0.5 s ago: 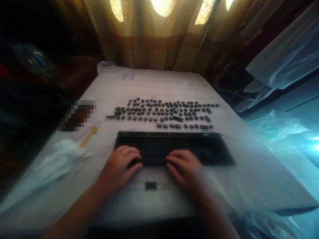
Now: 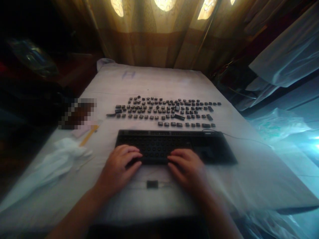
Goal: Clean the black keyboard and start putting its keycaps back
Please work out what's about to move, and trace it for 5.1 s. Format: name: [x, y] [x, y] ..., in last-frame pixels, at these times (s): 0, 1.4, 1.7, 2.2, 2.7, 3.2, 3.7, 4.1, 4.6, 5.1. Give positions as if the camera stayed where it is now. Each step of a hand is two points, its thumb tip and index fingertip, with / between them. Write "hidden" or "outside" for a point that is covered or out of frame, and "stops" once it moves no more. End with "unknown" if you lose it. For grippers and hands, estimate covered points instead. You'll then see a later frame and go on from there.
left hand: [139, 160]/[141, 156] [136, 160]/[138, 159] [136, 161]/[139, 158] [136, 161]/[139, 156] [137, 159]/[138, 158] [137, 160]/[138, 159] [133, 160]/[136, 157] [114, 149]/[116, 146] [111, 146]/[112, 143] [110, 146]/[112, 143]
right hand: [172, 161]/[168, 158] [170, 161]/[166, 163] [171, 161]/[166, 159] [172, 164]/[164, 158] [170, 167]/[163, 159] [171, 166]/[164, 160] [176, 165]/[168, 157] [174, 165]/[167, 159] [187, 154]/[180, 148] [174, 128]/[169, 127]

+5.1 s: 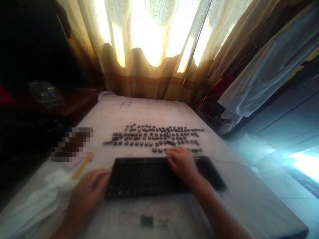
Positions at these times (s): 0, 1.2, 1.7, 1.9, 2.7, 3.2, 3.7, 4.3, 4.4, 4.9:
small black keycap: [155, 151] [161, 152] [171, 186] [171, 187] [167, 187] stops
right hand: [168, 155]/[163, 154] [164, 154]/[161, 153] [172, 185]/[169, 184] [172, 188]/[169, 186] [172, 191]/[166, 188] [173, 189]/[168, 191] [172, 189]/[171, 194] [170, 188]/[169, 194] [169, 188]/[170, 195] [172, 188]/[165, 188]

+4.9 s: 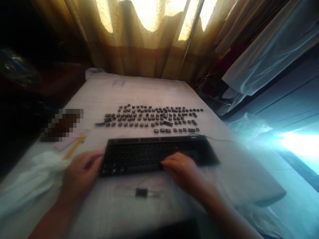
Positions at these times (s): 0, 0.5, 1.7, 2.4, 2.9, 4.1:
small black keycap: [156, 131] [156, 131] [156, 129] [170, 163] [170, 164] [169, 165]
right hand: [166, 165]/[159, 165] [166, 146]/[160, 146] [157, 131]/[155, 130] [172, 164]/[168, 161] [172, 166]/[169, 165] [174, 174]/[167, 164]

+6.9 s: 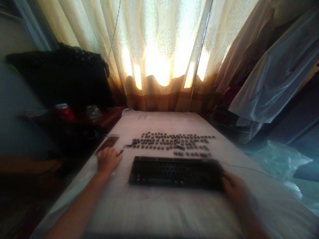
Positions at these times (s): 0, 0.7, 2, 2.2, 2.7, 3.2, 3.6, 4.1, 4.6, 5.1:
black keyboard: [176, 173] [177, 171] [173, 172] [172, 166] [174, 161] stops
black wire keycap puller: [121, 152] [123, 161] stops
small black keycap: [176, 153] [176, 153] [176, 153] [176, 153] [176, 153] [176, 152] [176, 154] [176, 155] [174, 161] [174, 172]
left hand: [121, 154]/[119, 158] [148, 181]/[148, 185] [135, 149]/[136, 151] [136, 151]/[136, 153] [135, 152]/[135, 155] [136, 153]/[136, 155] [136, 153]/[136, 155] [137, 153]/[136, 155] [154, 161]/[155, 156] [171, 174]/[172, 173]
right hand: [223, 178]/[221, 173] [225, 178]/[221, 173] [227, 175]/[225, 174] [233, 164]/[229, 166] [181, 151]/[179, 149] [178, 152]/[176, 151] [184, 154]/[181, 153] [176, 154]/[175, 155] [174, 165]/[173, 162] [175, 174]/[173, 173]

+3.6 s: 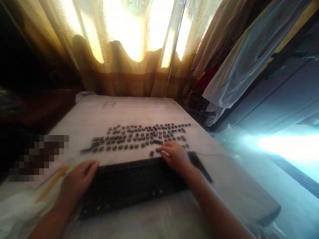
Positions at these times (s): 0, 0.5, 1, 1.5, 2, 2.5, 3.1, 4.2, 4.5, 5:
small black keycap: [152, 154] [153, 154] [150, 170] [150, 191] stops
left hand: [96, 164]/[97, 165] [96, 164]/[97, 164] [121, 179]/[123, 169] [146, 194]/[147, 189] [147, 195]/[148, 191] [146, 193]/[147, 204] [146, 196]/[148, 190] [144, 195]/[149, 185] [145, 196]/[149, 188] [145, 196]/[148, 188]
right hand: [161, 152]/[158, 152] [153, 153]/[151, 154] [151, 174]/[149, 171] [152, 192]/[150, 192] [153, 193]/[150, 193] [151, 197]/[150, 189] [152, 194]/[150, 190] [154, 190]/[149, 189] [153, 190]/[149, 188] [151, 194]/[149, 191]

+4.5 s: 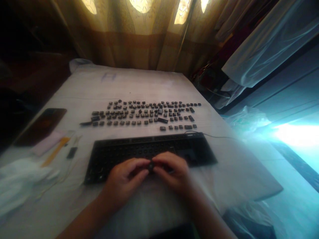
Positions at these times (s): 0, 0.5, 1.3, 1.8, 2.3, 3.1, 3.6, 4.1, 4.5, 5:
small black keycap: [151, 167] [151, 166] [151, 166] [155, 165] [163, 166] [170, 166] [171, 166] [171, 167] [172, 167] hidden
left hand: [146, 170]/[151, 163] [146, 170]/[149, 163] [146, 171]/[150, 163] [146, 171]/[151, 160] [150, 173]/[154, 170] [167, 188]/[172, 173] [167, 189]/[172, 172] [166, 189]/[172, 172] [168, 189]/[173, 173] [156, 180]/[169, 173]
right hand: [155, 166]/[151, 163] [153, 169]/[151, 166] [154, 170]/[151, 166] [162, 166]/[159, 162] [174, 165]/[171, 161] [174, 167]/[171, 163] [175, 166]/[172, 160] [178, 168]/[172, 169] [178, 167]/[174, 168] [207, 147]/[207, 139]

